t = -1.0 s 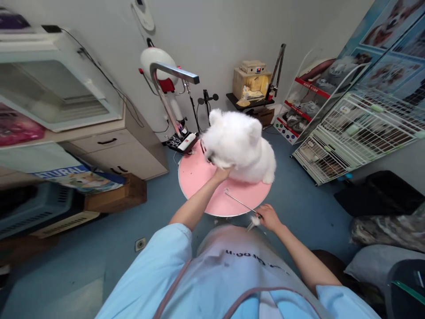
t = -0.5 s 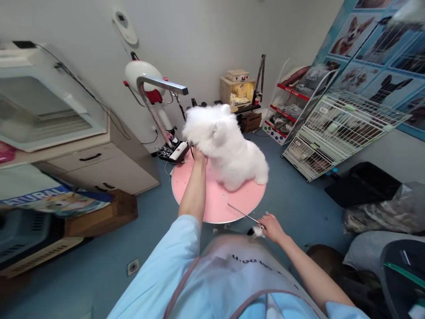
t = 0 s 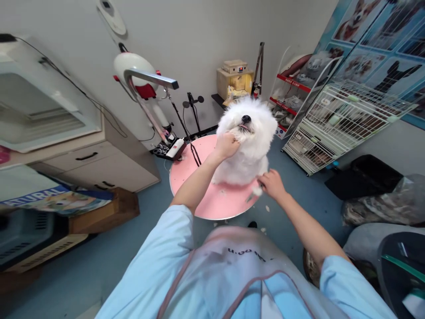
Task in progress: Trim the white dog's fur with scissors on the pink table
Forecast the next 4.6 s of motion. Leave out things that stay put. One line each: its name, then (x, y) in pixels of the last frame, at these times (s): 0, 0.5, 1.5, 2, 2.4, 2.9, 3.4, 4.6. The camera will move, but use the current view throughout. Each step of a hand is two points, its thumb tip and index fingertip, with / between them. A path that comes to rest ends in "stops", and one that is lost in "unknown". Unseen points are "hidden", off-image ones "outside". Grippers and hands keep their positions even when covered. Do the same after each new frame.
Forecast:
metal grooming scissors: hidden hidden (223, 185) (229, 174) (230, 176) (223, 173) (231, 178) (249, 180)
thin grooming comb: (240, 203) (238, 195) (229, 197) stops
left hand: (238, 141)/(235, 144) (228, 138)/(223, 145) (242, 146)/(234, 152) (241, 135)/(231, 141) (239, 133)/(229, 138) (237, 133)/(226, 141) (237, 140)/(229, 145) (235, 140)/(228, 147)
right hand: (259, 186)/(254, 184) (252, 188)/(252, 191) (212, 188)/(217, 188) (222, 183)/(225, 181) (216, 183)/(221, 181) (211, 177)/(218, 175) (217, 182)/(223, 180) (241, 188)/(243, 183)

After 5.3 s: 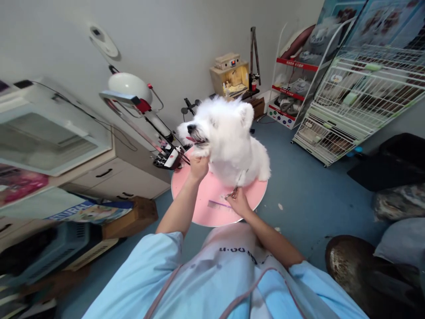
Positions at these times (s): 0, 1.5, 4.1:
fluffy white dog: (229, 142) (225, 146) (229, 150)
metal grooming scissors: (238, 184) (224, 180) (248, 171)
left hand: (213, 151)/(207, 162) (207, 167)/(208, 171) (211, 165)/(216, 162)
right hand: (226, 193)/(232, 190) (214, 184)/(221, 178) (244, 182)/(243, 174)

